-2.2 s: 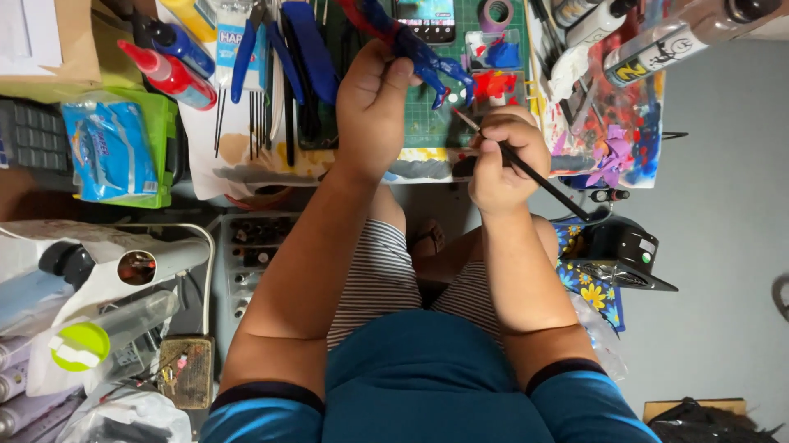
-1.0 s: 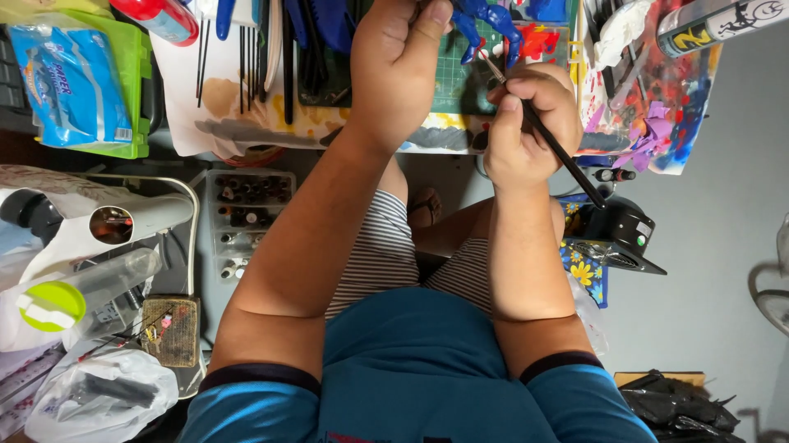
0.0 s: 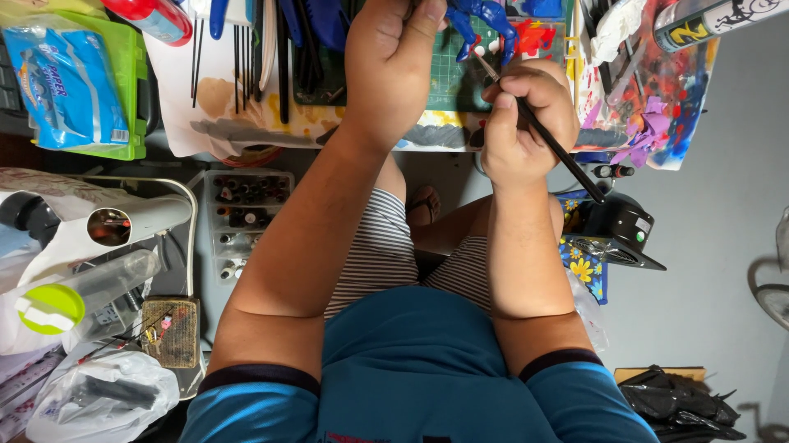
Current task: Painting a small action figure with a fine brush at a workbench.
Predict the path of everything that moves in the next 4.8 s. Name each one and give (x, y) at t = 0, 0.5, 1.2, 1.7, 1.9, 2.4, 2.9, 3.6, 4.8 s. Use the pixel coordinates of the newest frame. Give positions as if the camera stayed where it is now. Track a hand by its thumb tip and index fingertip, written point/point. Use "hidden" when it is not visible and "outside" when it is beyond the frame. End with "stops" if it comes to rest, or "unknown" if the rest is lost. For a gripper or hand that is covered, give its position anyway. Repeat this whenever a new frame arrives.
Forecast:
blue and red action figure: (467, 7) (468, 8) (467, 9) (466, 10) (466, 10) (465, 11) (466, 9) (467, 9) outside
black-handled fine paintbrush: (540, 128) (540, 128) (543, 130) (542, 128) (542, 128) (542, 128) (545, 129) (545, 129) (575, 98)
left hand: outside/(439, 16) (431, 0)/(442, 17) (430, 2)/(442, 17) (432, 2)/(445, 2) (431, 1)/(445, 4) (432, 0)/outside outside/(444, 2) outside (432, 2)/outside
right hand: (507, 93)/(506, 89) (510, 92)/(507, 90) (510, 96)/(507, 93) (509, 93)/(506, 91) (511, 93)/(508, 91) (508, 94)/(505, 92) (510, 94)/(507, 92) (511, 96)/(506, 94) (544, 67)/(533, 65)

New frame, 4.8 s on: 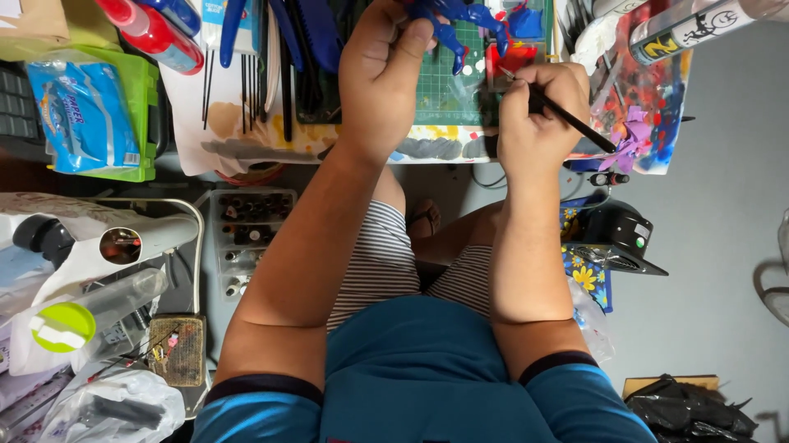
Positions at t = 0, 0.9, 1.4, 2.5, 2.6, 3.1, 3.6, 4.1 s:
blue and red action figure: (438, 10) (443, 21) stops
black-handled fine paintbrush: (557, 111) (521, 144) (520, 143) (518, 144) (518, 144) (517, 144) (516, 145) (524, 146)
left hand: (419, 30)/(430, 21) (410, 21)/(421, 35) (409, 20)/(420, 15) stops
right hand: (527, 83)/(517, 82) (494, 109)/(493, 107) (492, 109)/(490, 106) (489, 110)/(488, 106) (489, 110)/(488, 107) (487, 110)/(485, 108) (484, 110)/(485, 108) (494, 113)/(494, 111)

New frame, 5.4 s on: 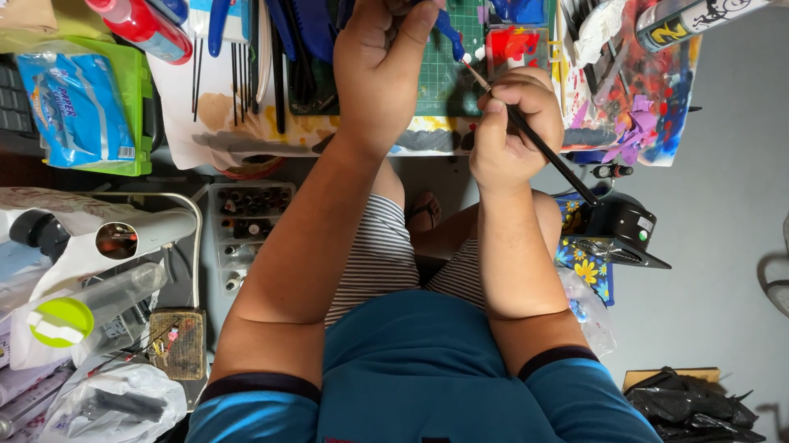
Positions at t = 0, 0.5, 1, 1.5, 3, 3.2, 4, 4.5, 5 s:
blue and red action figure: (441, 18) (442, 18) (442, 18) (441, 18) (432, 9) (432, 9) (447, 46) stops
left hand: (427, 10)/(432, 0) (426, 10)/outside (428, 11)/(431, 4) (427, 12)/(432, 3) (438, 18)/(427, 21) (439, 19)/(426, 26) (440, 15)/(433, 10) (441, 16)/(433, 12) (439, 17)/(430, 15)
right hand: (499, 97)/(498, 96) (499, 102)/(497, 100) (503, 97)/(502, 98) (504, 96)/(501, 98) (504, 104)/(504, 102) (502, 105)/(504, 103) (514, 115)/(513, 111) (513, 109)/(512, 106) (511, 109)/(510, 106)

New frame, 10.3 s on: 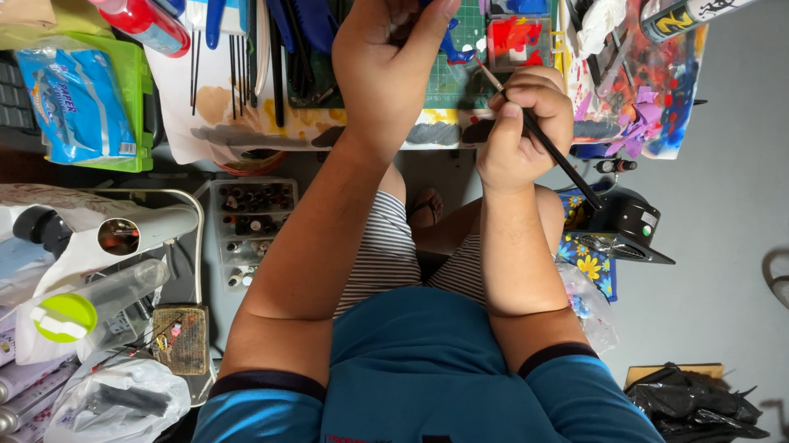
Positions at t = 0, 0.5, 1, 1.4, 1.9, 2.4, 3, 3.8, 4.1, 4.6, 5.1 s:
black-handled fine paintbrush: (538, 133) (538, 135) (564, 134) (562, 100) (555, 132) (554, 124) (551, 124) (552, 125) (553, 125) (553, 124) (587, 118)
left hand: (444, 3)/(439, 6) (444, 2)/(438, 7) (440, 4)/(428, 8) (441, 2)/(435, 14) outside/(426, 23) outside/(403, 54) outside/(410, 50) outside/(407, 51) outside/(404, 53) outside/(403, 54) (439, 2)/(436, 21)
right hand: (517, 101)/(515, 99) (513, 103)/(511, 102) (541, 91)/(538, 92) (531, 69)/(523, 74) (524, 105)/(521, 106) (519, 100)/(521, 100) (515, 97)/(517, 100) (514, 99)/(516, 100) (519, 97)/(519, 98) (518, 96)/(519, 98) (554, 84)/(556, 83)

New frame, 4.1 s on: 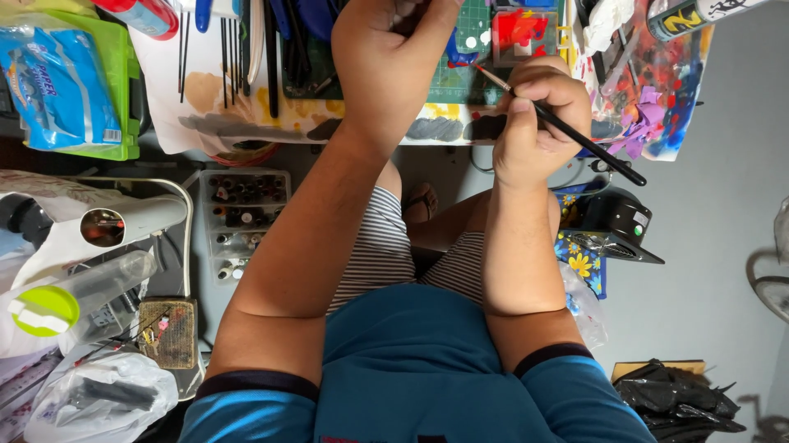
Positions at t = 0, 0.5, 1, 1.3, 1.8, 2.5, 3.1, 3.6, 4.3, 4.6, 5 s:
blue and red action figure: (452, 49) (452, 49) (451, 46) (449, 21) outside outside stops
black-handled fine paintbrush: (558, 124) (558, 123) (592, 117) (577, 88) (596, 120) (569, 124) stops
left hand: outside/(407, 43) outside/(406, 45) outside/(442, 10) outside/(420, 8) outside/(420, 5) outside/(421, 34) (464, 1)/(423, 32) (465, 1)/(420, 36) (463, 0)/(418, 42) stops
right hand: (525, 93)/(524, 95) (523, 92)/(524, 95) (559, 81)/(562, 80) (540, 56)/(532, 56) (559, 86)/(554, 88) (526, 97)/(520, 100) stops

